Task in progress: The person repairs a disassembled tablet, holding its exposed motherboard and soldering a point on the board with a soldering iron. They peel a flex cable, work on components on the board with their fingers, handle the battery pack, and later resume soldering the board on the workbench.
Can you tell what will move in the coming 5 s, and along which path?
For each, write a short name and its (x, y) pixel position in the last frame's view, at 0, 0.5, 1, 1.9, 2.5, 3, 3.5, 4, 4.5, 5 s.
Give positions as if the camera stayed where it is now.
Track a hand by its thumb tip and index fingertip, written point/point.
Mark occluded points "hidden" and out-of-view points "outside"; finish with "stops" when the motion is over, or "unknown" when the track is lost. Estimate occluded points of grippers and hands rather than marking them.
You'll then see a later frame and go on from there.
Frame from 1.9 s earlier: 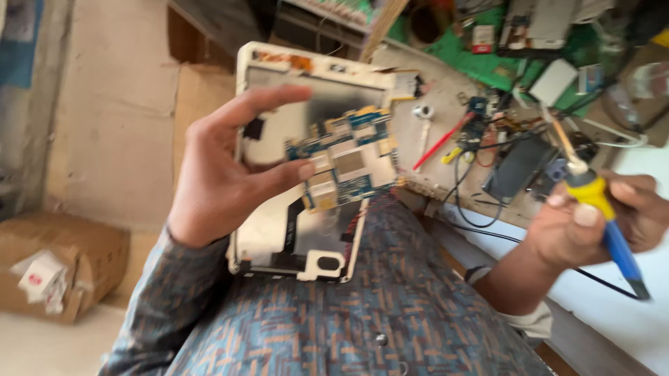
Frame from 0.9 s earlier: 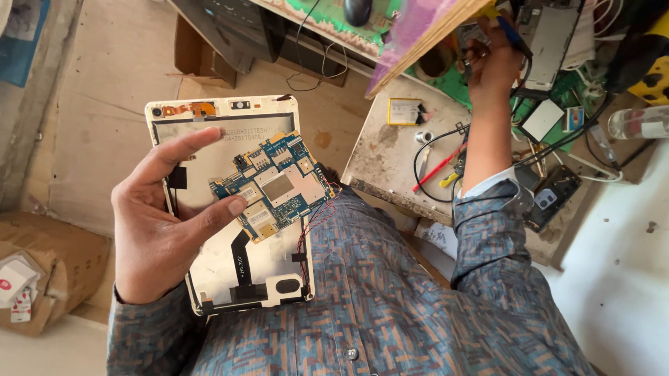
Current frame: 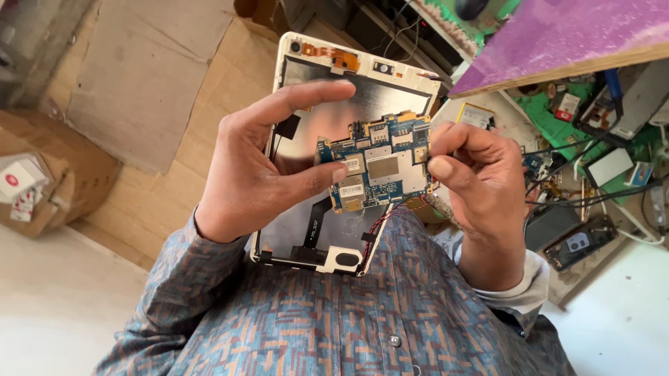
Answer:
open white tablet frame with screen: (340, 159) (313, 149) (248, 110) outside outside outside outside outside outside outside
blue tablet motherboard: (376, 164) (347, 148) (298, 110) outside outside outside outside outside outside outside
left hand: (344, 170)/(347, 87) (321, 159)/(307, 80) (259, 121)/(231, 39) outside outside outside outside outside outside outside
right hand: (440, 163)/(435, 161) (464, 99)/(440, 113) (369, 115)/(370, 110) outside outside outside outside outside outside outside

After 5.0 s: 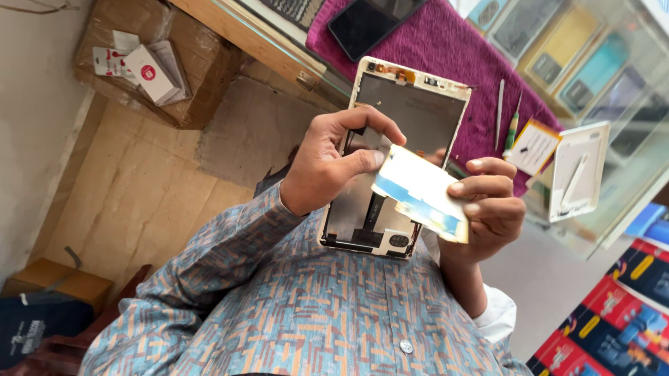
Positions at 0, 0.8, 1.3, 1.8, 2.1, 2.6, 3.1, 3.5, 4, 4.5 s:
open white tablet frame with screen: (392, 160) (505, 111) (488, 61) (475, 44) (470, 34) (470, 26) (478, 22) (499, 3) outside (542, 7)
blue tablet motherboard: (423, 192) (529, 127) (593, 44) (601, 22) (577, 2) (535, 2) (534, 4) (552, 18) (543, 64) (540, 76)
left hand: (379, 157)/(396, 141) (496, 108)/(514, 68) (492, 46)/(508, 11) (477, 22)/outside (473, 12)/outside (486, 10)/(474, 14) (490, 8)/(474, 15) (510, 5)/outside outside/(501, 9) (538, 28)/(495, 47)
right hand: (448, 209)/(474, 207) (545, 137)/(554, 132) (590, 90)/(594, 73) (575, 72)/(592, 41) (577, 54)/(584, 25) (554, 47)/(560, 31) (539, 57)/(575, 30) (562, 45)/(584, 35) (545, 115)/(561, 118) (542, 138)/(554, 129)

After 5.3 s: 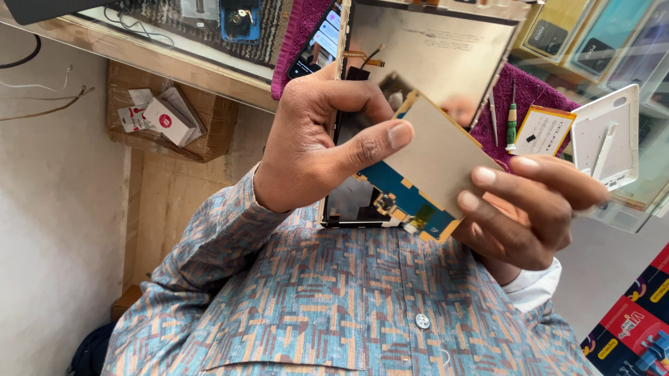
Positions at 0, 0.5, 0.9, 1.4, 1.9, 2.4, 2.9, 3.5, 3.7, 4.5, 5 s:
open white tablet frame with screen: (408, 113) (394, 114) (389, 113) (369, 86) (345, 55) (354, 61) (353, 29) (347, 8) (343, 1) outside outside
blue tablet motherboard: (426, 167) (423, 155) (436, 141) (423, 112) (394, 87) (387, 84) (387, 50) (379, 30) (375, 25) outside outside
left hand: (405, 138)/(377, 146) (393, 117)/(378, 131) (377, 97)/(369, 129) (355, 77)/(362, 86) (321, 57)/(347, 86) (362, 95)/(354, 73) (362, 65)/(354, 34) (355, 45)/(349, 11) (350, 37)/(344, 5) outside outside
right hand: (442, 198)/(457, 194) (439, 178)/(476, 168) (447, 147)/(476, 139) (440, 118)/(459, 108) (414, 97)/(425, 86) (415, 89)/(423, 79) (411, 52)/(421, 45) (399, 37)/(413, 23) (396, 33)/(409, 20) outside outside

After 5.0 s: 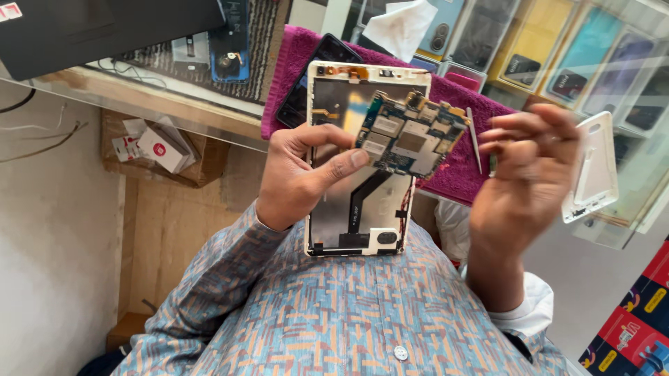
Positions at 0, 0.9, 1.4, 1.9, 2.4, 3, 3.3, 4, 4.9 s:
open white tablet frame with screen: (364, 161) (350, 172) (338, 168) (355, 151) (359, 151) (355, 134) (353, 125) (353, 108) (386, 122)
blue tablet motherboard: (411, 136) (392, 134) (365, 124) (391, 113) (392, 102) (374, 77) (368, 65) (355, 71) (373, 122)
left hand: (361, 159)/(363, 149) (344, 156)/(342, 152) (329, 149)/(331, 148) (352, 138)/(348, 138) (354, 126)/(356, 124) (339, 101)/(344, 98) (338, 91)/(342, 87) (330, 109)/(328, 107) (384, 151)/(382, 145)
right hand: (521, 157)/(532, 125) outside (479, 189)/(459, 195) (446, 137)/(440, 107) (440, 126)/(428, 120) (415, 168)/(448, 139) (415, 165)/(443, 130) (400, 155)/(400, 127) (436, 139)/(428, 113)

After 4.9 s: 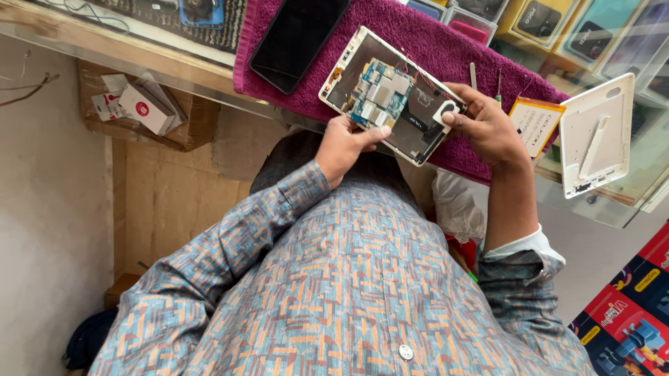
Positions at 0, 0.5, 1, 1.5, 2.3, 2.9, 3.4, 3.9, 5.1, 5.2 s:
blue tablet motherboard: (378, 96) (364, 88) stops
left hand: (388, 128)/(386, 122) (360, 115)/(363, 121) (349, 108)/(357, 127) (393, 128)/(395, 124) (418, 122)/(423, 117) stops
right hand: (443, 117)/(436, 88) (443, 109)/(462, 94) (445, 127)/(449, 121) (428, 136)/(432, 131) (425, 130)/(431, 130) (429, 132)/(433, 131) (428, 134)/(433, 130) (431, 126)/(433, 130) (429, 130)/(436, 132) (436, 130)/(440, 132)

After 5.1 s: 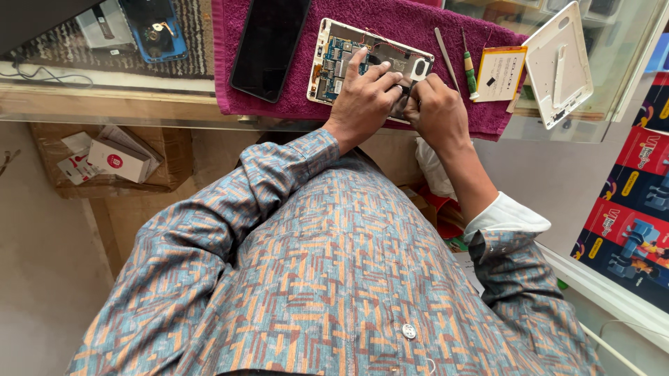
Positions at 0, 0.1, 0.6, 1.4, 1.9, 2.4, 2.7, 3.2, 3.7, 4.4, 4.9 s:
left hand: (398, 87)/(403, 83) (399, 88)/(402, 84) (402, 89)/(402, 86) (404, 89)/(407, 85) (399, 87)/(403, 86) (407, 92)/(402, 87) (407, 91)/(405, 87) (408, 89)/(409, 85) (408, 96)/(417, 87) stops

